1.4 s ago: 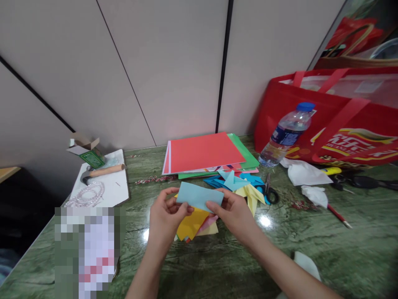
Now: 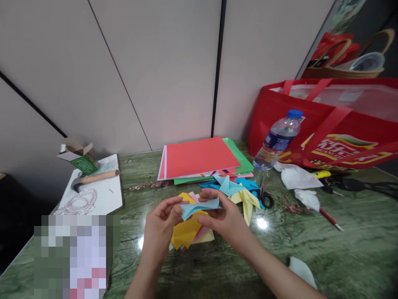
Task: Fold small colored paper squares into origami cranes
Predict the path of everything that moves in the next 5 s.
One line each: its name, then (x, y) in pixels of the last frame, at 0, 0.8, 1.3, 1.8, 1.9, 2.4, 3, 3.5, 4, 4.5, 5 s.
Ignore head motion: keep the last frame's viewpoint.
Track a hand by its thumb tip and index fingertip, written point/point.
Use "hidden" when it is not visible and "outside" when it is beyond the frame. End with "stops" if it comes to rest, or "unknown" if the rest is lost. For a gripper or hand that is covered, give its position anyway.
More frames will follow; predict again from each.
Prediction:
light blue paper square: (198, 207) (200, 208) (199, 210) (183, 194) (183, 196) (189, 202) (197, 204) (203, 203) (202, 200) stops
left hand: (182, 202)/(183, 199) (189, 208)/(188, 208) (197, 219)/(195, 204) (182, 202)/(184, 200) (183, 202)/(184, 200) (186, 205)/(188, 202) (193, 209)/(198, 203) (196, 209)/(197, 202) (193, 208)/(194, 203) (191, 206)/(193, 202) (194, 208)/(195, 203)
right hand: (198, 218)/(204, 194) (202, 212)/(207, 193) (203, 215)/(208, 188) (207, 208)/(207, 182) (208, 211)/(205, 186) (199, 225)/(192, 224) (202, 213)/(203, 216) (203, 209)/(207, 209) (200, 214)/(207, 208) (201, 212)/(206, 215) (203, 212)/(207, 213)

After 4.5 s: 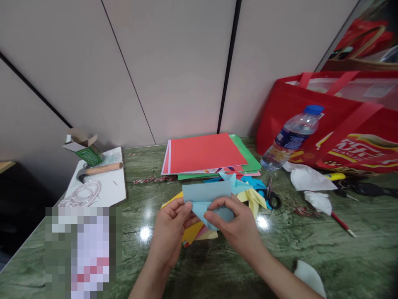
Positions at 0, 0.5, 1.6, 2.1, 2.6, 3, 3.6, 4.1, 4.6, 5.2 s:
light blue paper square: (206, 197) (208, 196) (208, 198) (203, 204) (202, 204) (199, 210) (201, 206) (203, 196) (204, 191) (197, 189)
left hand: (196, 203)/(197, 199) (199, 205)/(200, 199) (201, 212)/(202, 203) (202, 220)/(204, 213) (203, 221)/(204, 219) (201, 230)/(202, 223) (202, 222)/(203, 220) (206, 213)/(206, 224) (206, 211)/(208, 215) (198, 206)/(201, 208)
right hand: (205, 210)/(211, 213) (207, 209)/(212, 210) (208, 210)/(214, 209) (205, 217)/(211, 214) (206, 217)/(212, 213) (202, 223)/(207, 217) (206, 213)/(213, 203) (204, 215)/(227, 177) (211, 210)/(226, 179) (211, 207)/(221, 186)

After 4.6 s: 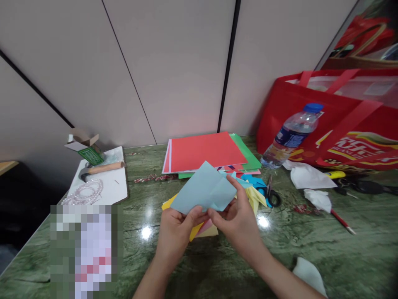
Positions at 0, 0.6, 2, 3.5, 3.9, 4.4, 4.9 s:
light blue paper square: (204, 189) (197, 187) (201, 188) (209, 221) (205, 219) (200, 217) (202, 230)
left hand: (206, 208)/(208, 212) (198, 203)/(201, 206) (197, 205)/(195, 196) (195, 200)/(196, 208) (197, 204)/(197, 214) (192, 202)/(193, 211) (195, 205)/(192, 219)
right hand: (210, 208)/(226, 178) (211, 205)/(221, 184) (209, 202)/(217, 187) (212, 198)/(212, 197) (208, 204)/(206, 199) (206, 205)/(201, 206) (209, 209)/(198, 200)

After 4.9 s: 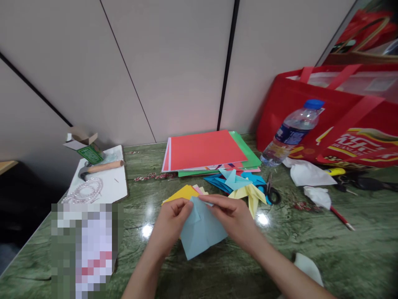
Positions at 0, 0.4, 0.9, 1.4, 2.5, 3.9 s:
light blue paper square: (202, 228) (200, 229) (202, 227) (203, 229) (204, 230) (206, 235)
left hand: (194, 202)/(192, 217) (195, 203)/(193, 217) (202, 208)/(199, 221) (205, 213)/(203, 216) (207, 212)/(200, 221) (210, 220)/(196, 229)
right hand: (209, 207)/(198, 198) (205, 205)/(198, 201) (204, 209)/(205, 204) (204, 207)/(206, 202) (204, 208)/(206, 203) (203, 209)/(202, 207)

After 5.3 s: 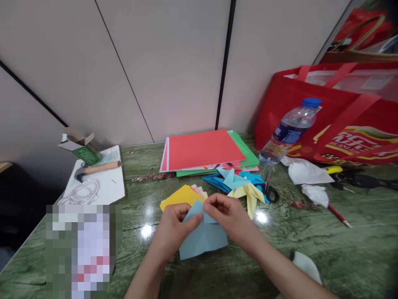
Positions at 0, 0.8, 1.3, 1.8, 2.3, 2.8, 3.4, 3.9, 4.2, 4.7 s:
light blue paper square: (203, 233) (202, 238) (193, 233) (190, 230) (191, 221) (196, 208) (198, 186) (201, 188) stops
left hand: (205, 215)/(191, 224) (203, 208)/(203, 213) (189, 202)/(187, 209) (183, 199)/(180, 204) (183, 197)/(183, 201) (188, 201)/(183, 186) (191, 205)/(192, 200) (190, 203)/(191, 196) (189, 204)/(189, 197) (189, 204)/(187, 196)
right hand: (203, 206)/(205, 211) (201, 212)/(206, 217) (206, 213)/(209, 219) (208, 212)/(210, 217) (201, 207)/(203, 204) (206, 205)/(205, 206) (207, 205)/(206, 203) (209, 203)/(210, 204) (207, 203)/(208, 205) (205, 207)/(206, 205)

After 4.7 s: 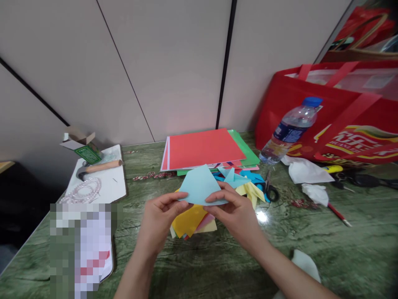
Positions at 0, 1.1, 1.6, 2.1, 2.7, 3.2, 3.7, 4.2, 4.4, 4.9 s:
light blue paper square: (201, 187) (208, 183) (209, 184) (209, 183) (210, 184) (210, 185) (208, 184) (210, 185) (212, 185) (207, 183)
left hand: (190, 203)/(188, 195) (195, 200)/(192, 192) (198, 202)/(193, 190) (197, 203)/(193, 192) (198, 201)/(193, 194) (198, 201)/(193, 196) (197, 201)/(192, 197) (201, 203)/(195, 200) (201, 202)/(196, 200) (194, 199)/(190, 196)
right hand: (205, 205)/(206, 203) (210, 196)/(217, 204) (210, 195)/(218, 203) (210, 196)/(220, 202) (210, 195)/(223, 187) (210, 196)/(217, 192) (210, 197)/(216, 192) (207, 202)/(212, 189) (207, 201)/(214, 188) (209, 198)/(217, 188)

